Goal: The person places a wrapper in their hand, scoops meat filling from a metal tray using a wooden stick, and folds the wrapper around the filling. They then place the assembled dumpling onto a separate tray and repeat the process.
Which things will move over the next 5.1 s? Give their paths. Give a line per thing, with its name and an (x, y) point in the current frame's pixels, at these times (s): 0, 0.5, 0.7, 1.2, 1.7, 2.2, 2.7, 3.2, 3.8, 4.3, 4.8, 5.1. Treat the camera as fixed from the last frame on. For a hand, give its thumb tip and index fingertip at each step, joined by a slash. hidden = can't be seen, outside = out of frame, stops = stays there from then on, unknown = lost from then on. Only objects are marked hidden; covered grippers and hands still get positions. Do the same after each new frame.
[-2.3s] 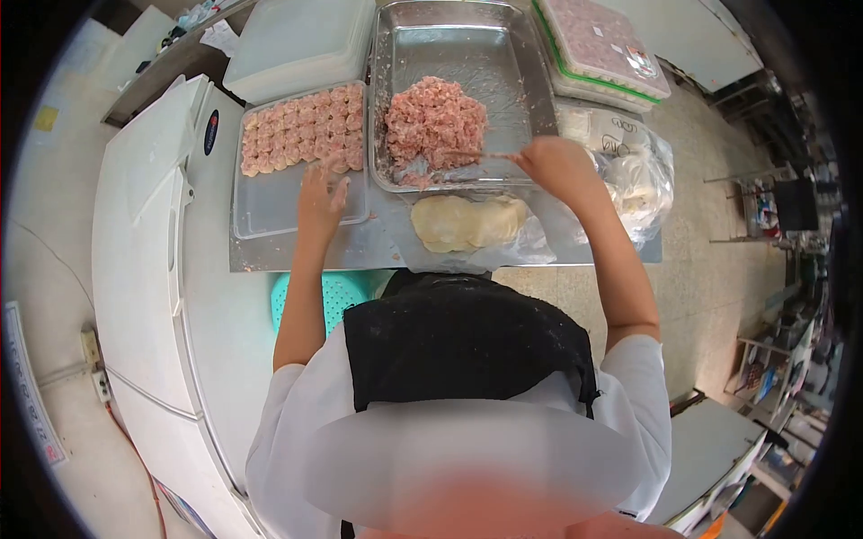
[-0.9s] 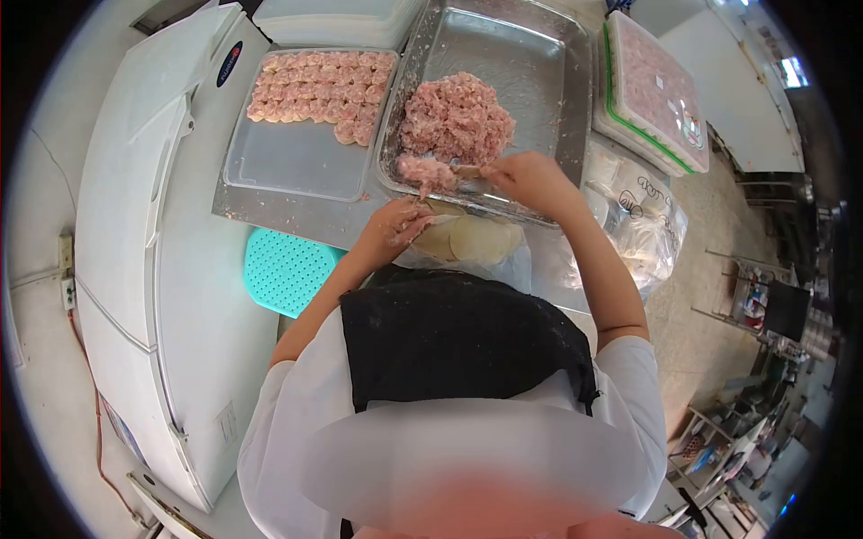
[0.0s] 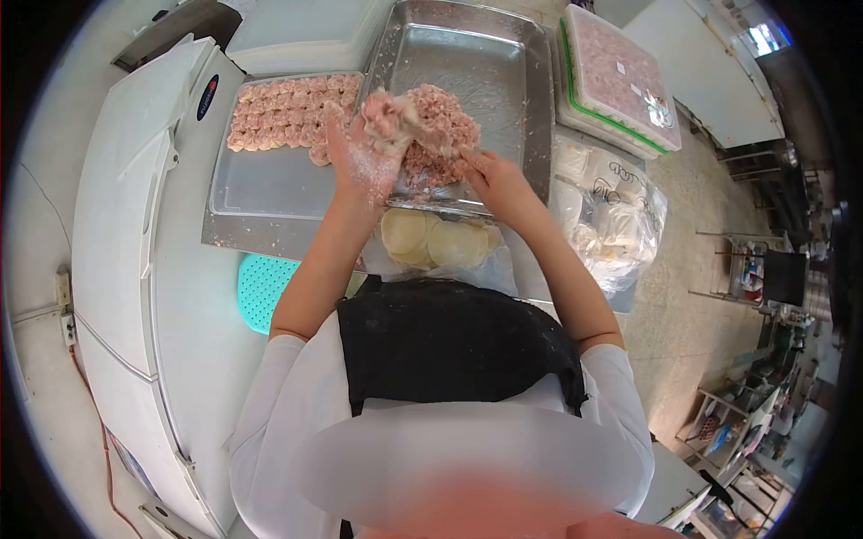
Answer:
wooden spreading stick: (442, 146) (444, 154) (506, 130) (460, 156) (491, 148) (354, 175) (289, 180) (402, 197) (431, 221) (447, 164) (464, 181) (455, 154)
dumpling wrapper with meat filling: (386, 125) (403, 136) (416, 117) (421, 161) (387, 146) (324, 157) (267, 173) (266, 171) (300, 154) stops
dumpling wrapper with meat filling: hidden hidden hidden hidden hidden hidden hidden hidden hidden (399, 244) (414, 235) (386, 200)
left hand: (331, 109)/(379, 91) (352, 113)/(396, 98) (405, 115)/(408, 99) (440, 172)/(440, 146) (407, 163)/(395, 128) (339, 179)/(334, 147) (280, 200)/(274, 159) (271, 184)/(263, 162) (302, 165)/(287, 132) (395, 222)/(402, 188) (397, 235)/(397, 227) (373, 194)/(374, 192)
right hand: (463, 161)/(460, 137) (498, 180)/(496, 169) (532, 141)/(514, 130) (504, 167)/(489, 158) (529, 171)/(525, 161) (410, 203)/(411, 178) (334, 218)/(345, 198) (410, 229)/(414, 217) (457, 257)/(458, 256) (483, 171)/(501, 176) (496, 195)/(498, 198) (484, 168)/(488, 166)

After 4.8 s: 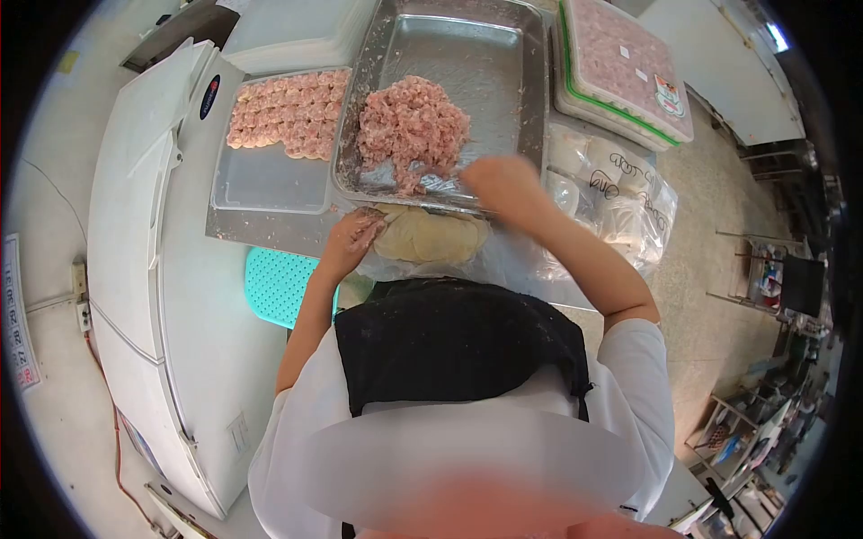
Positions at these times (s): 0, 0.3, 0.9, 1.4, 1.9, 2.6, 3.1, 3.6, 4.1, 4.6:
wooden spreading stick: (445, 174) (435, 146) (389, 190) (393, 150) (409, 143) (394, 188) (402, 146) (425, 146) (408, 171) (304, 182)
dumpling wrapper with meat filling: (395, 229) (363, 195) (336, 127) (323, 138) (351, 137) (276, 122) (344, 146) (379, 135) (373, 166) (279, 169)
left hand: (380, 230)/(380, 221) (352, 189)/(354, 187) (335, 127)/(337, 114) (304, 134)/(316, 119) (300, 123)/(352, 111) (283, 127)/(280, 94) (357, 164)/(362, 133) (401, 146)/(391, 131) (397, 194)/(408, 149) (301, 187)/(295, 150)
right hand: (479, 188)/(483, 191) (467, 160)/(472, 157) (408, 201)/(416, 208) (415, 166)/(423, 167) (439, 171)/(438, 156) (428, 187)/(442, 193) (459, 157)/(452, 142) (464, 164)/(459, 149) (475, 189)/(465, 175) (346, 200)/(351, 177)

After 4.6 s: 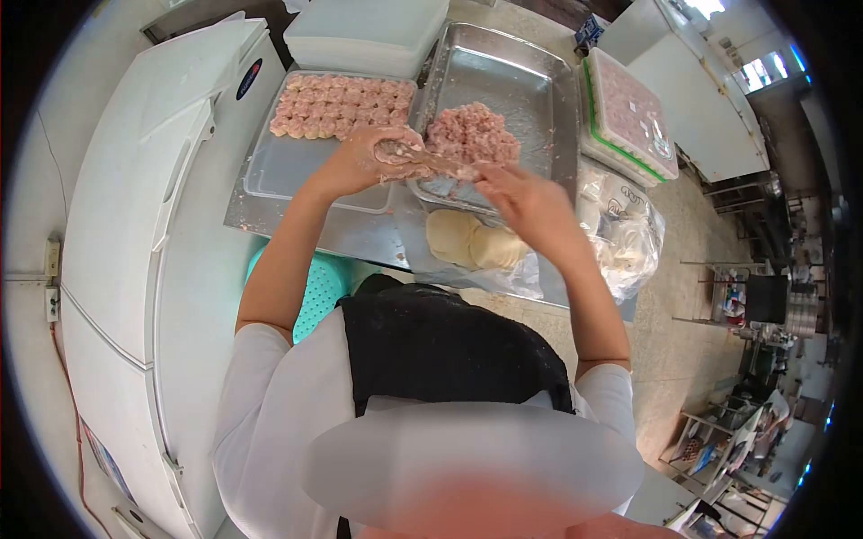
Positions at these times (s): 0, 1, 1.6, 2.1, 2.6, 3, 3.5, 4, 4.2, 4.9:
wooden spreading stick: (440, 164) (519, 185) (537, 191) (509, 199) (509, 192) (452, 195) (482, 150) (508, 154) (565, 142) (510, 157)
dumpling wrapper with meat filling: (392, 151) (337, 144) stops
dumpling wrapper with meat filling: hidden hidden (465, 232) (470, 233) (411, 162) (374, 134) (450, 129) (475, 134) (510, 132) (479, 148)
left hand: (412, 172)/(406, 137) (340, 147)/(328, 113) (421, 197)/(421, 182) (449, 230)/(446, 224) (394, 151)/(397, 146) (362, 122)/(364, 118) (411, 97)/(458, 106) (445, 100)/(476, 107) (508, 122)/(501, 106) (493, 160)/(476, 139)
right hand: (488, 187)/(487, 170) (540, 220)/(529, 221) (558, 204)/(564, 209) (536, 204)/(539, 205) (549, 198)/(552, 202) (475, 201)/(481, 207) (505, 175)/(505, 169) (548, 184)/(545, 170) (587, 166)/(575, 156) (554, 174)/(545, 160)

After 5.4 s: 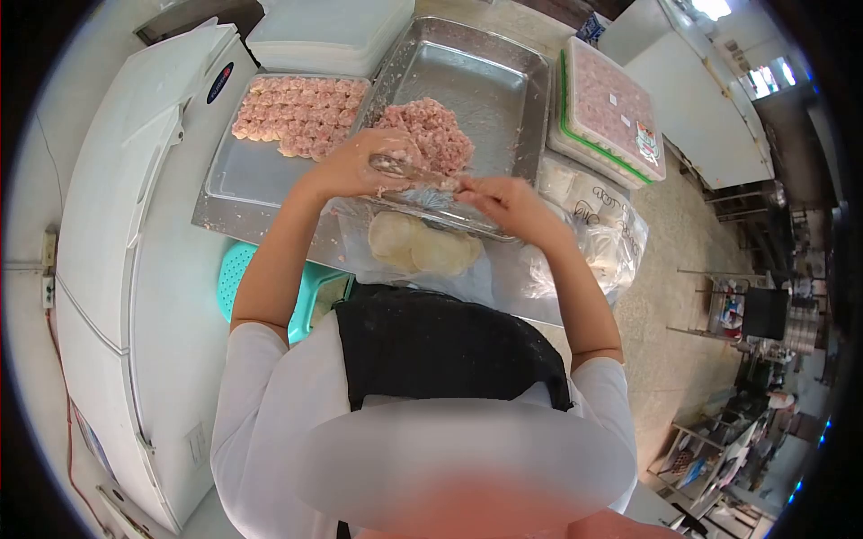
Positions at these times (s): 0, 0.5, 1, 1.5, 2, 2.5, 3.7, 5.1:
wooden spreading stick: (418, 174) (317, 169) (451, 209) (439, 211) (464, 195) (472, 180) (395, 195) (459, 152)
dumpling wrapper with meat filling: (388, 163) (288, 159) (250, 155) (277, 141) stops
dumpling wrapper with meat filling: hidden hidden hidden (394, 239) (394, 239) (389, 233) (352, 142) (400, 149)
left hand: (406, 190)/(415, 147) (305, 184)/(307, 152) (258, 165)/(251, 133) (285, 144)/(280, 117) (387, 245)/(389, 230) (376, 222)/(374, 216) (330, 133)/(340, 126) (360, 122)/(403, 117)
right hand: (476, 197)/(470, 180) (364, 199)/(368, 175) (454, 261)/(458, 249) (462, 247)/(460, 246) (491, 216)/(495, 221) (516, 202)/(515, 205) (411, 205)/(421, 210) (508, 180)/(503, 167)

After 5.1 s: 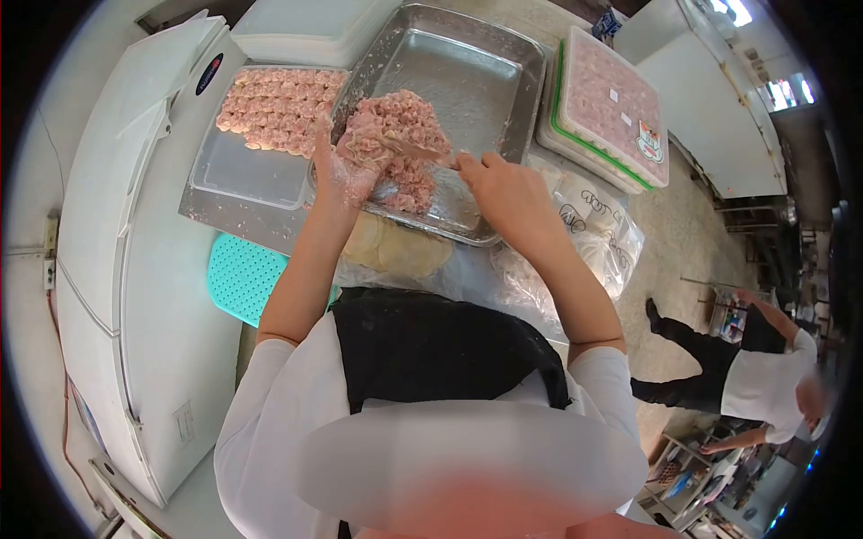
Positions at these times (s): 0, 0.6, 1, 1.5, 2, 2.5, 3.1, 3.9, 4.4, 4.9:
wooden spreading stick: (419, 151) (408, 155) (397, 160) (349, 167) (247, 159) (409, 203) (411, 199) (414, 199) (380, 189) (362, 176)
dumpling wrapper with meat filling: (365, 146) (365, 142) (358, 145) (327, 158) (233, 149) (234, 145) (242, 138) stops
dumpling wrapper with meat filling: hidden hidden hidden hidden hidden hidden (389, 243) (389, 243) (393, 241) (321, 137)
left hand: (320, 120)/(369, 112) (378, 168)/(380, 121) (374, 160)/(365, 143) (335, 192)/(342, 163) (236, 177)/(246, 144) (234, 155)/(226, 132) (268, 186)/(271, 171) (378, 240)/(380, 232) (364, 235)/(364, 231) (261, 126)/(278, 116)
right hand: (472, 182)/(469, 167) (457, 179)/(450, 174) (445, 174)/(441, 158) (396, 200)/(394, 181) (277, 194)/(285, 173) (411, 260)/(412, 253) (437, 217)/(442, 221) (443, 209)/(452, 207) (408, 201)/(418, 207) (373, 196)/(382, 207)

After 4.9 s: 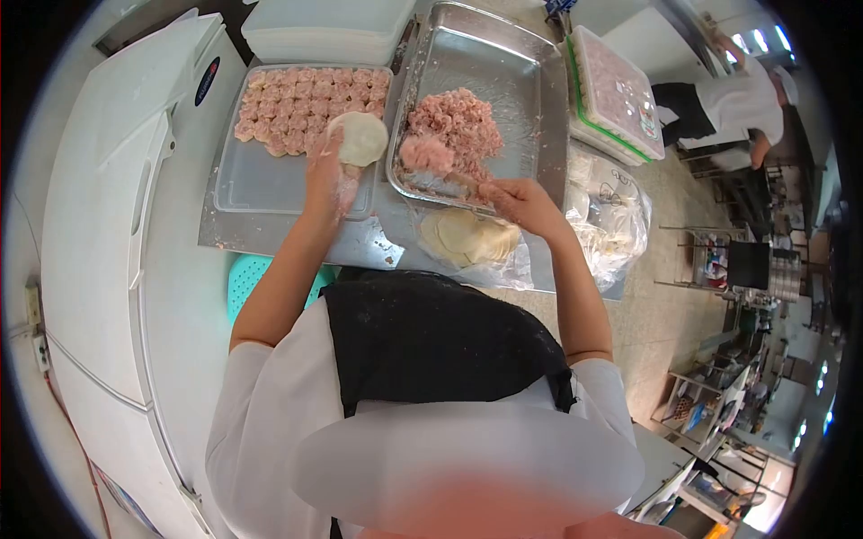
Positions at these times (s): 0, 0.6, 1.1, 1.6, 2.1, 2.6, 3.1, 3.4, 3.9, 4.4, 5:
wooden spreading stick: (460, 177) (484, 147) (574, 154) (513, 141) (525, 156) (490, 160) (462, 162) (434, 156) (466, 165) (480, 184) (489, 202)
dumpling wrapper with meat filling: (357, 139) (429, 122) (459, 123) (441, 138) (460, 151) (433, 137) (398, 146) (354, 144) (228, 156) (254, 150) (271, 148)
left hand: (338, 127)/(351, 116) (397, 88)/(447, 91) (515, 140)/(499, 96) (499, 153)/(480, 133) (515, 173)/(507, 133) (468, 156)/(445, 122) (413, 172)/(410, 140) (374, 184)/(370, 146) (239, 169)/(229, 143) (265, 148)/(248, 121) (424, 239)/(438, 219)
right hand: (481, 195)/(481, 204) (519, 184)/(518, 166) (596, 172)/(583, 163) (551, 168)/(539, 158) (565, 174)/(552, 163) (532, 179)/(529, 169) (504, 203)/(501, 186) (478, 203)/(480, 173) (483, 215)/(480, 206) (497, 223)/(485, 221) (521, 210)/(525, 214)

